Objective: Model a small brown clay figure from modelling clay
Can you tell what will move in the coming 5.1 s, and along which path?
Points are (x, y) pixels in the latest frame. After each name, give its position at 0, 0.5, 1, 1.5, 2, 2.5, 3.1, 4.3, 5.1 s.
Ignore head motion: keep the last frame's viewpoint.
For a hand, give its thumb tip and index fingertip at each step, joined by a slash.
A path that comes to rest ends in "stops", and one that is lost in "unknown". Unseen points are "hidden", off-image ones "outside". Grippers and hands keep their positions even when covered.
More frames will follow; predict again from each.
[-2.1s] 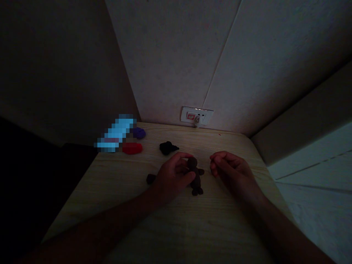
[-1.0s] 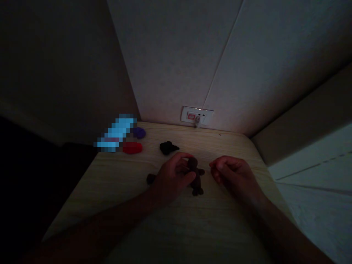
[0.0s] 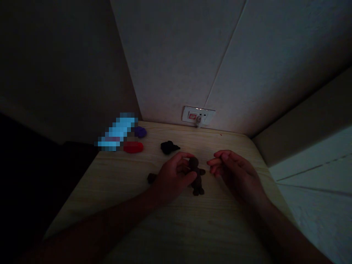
tiny brown clay piece: (218, 158) (216, 158) (214, 158) (213, 159) (213, 160) (213, 161) (211, 167) (203, 166) (203, 166)
right hand: (221, 155)/(216, 157) (220, 156)/(217, 166) (216, 159)/(211, 155) (217, 157)/(213, 169) (215, 161)/(211, 159) (211, 164)/(213, 161) (207, 171)/(210, 162) (204, 170)/(202, 168) (205, 171)/(202, 171)

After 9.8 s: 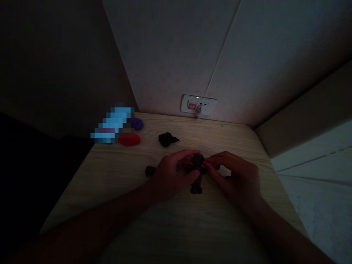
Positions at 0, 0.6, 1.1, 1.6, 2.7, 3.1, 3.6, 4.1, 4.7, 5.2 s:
brown clay figure: (197, 173) (199, 173) (198, 174) (191, 177) (191, 175) (191, 175) (192, 175) (191, 175) (192, 177) (196, 179)
tiny brown clay piece: (203, 161) (204, 159) (205, 160) (204, 166) (207, 159) (207, 160) (208, 161) (208, 163) (208, 166) (205, 164)

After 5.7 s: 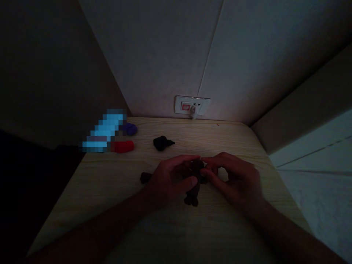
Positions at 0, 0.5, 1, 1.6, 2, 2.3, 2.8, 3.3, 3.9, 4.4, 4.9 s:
tiny brown clay piece: (202, 166) (206, 167) (210, 162) (206, 167) (207, 169) stops
right hand: (204, 171)/(201, 164) (206, 170)/(207, 170) (208, 166)/(208, 161) (207, 170)/(207, 172) (207, 171)/(209, 171) (207, 173)/(208, 173) (207, 174)/(209, 173) (207, 173)/(209, 174) (210, 175)/(211, 176) (206, 175)/(206, 172) (206, 175)/(205, 173)

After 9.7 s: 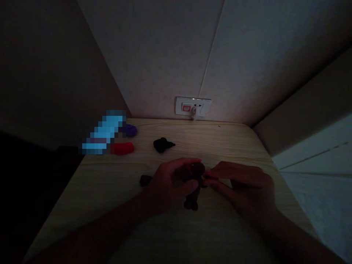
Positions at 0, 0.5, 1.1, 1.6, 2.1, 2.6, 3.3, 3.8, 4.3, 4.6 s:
right hand: (205, 181)/(203, 176) (205, 180)/(208, 176) (207, 181)/(211, 179) (205, 182)/(204, 177) (205, 182)/(204, 176) (204, 175)/(203, 172) (207, 175)/(204, 176) (207, 175)/(205, 178) (210, 173)/(207, 169) (209, 173)/(205, 169)

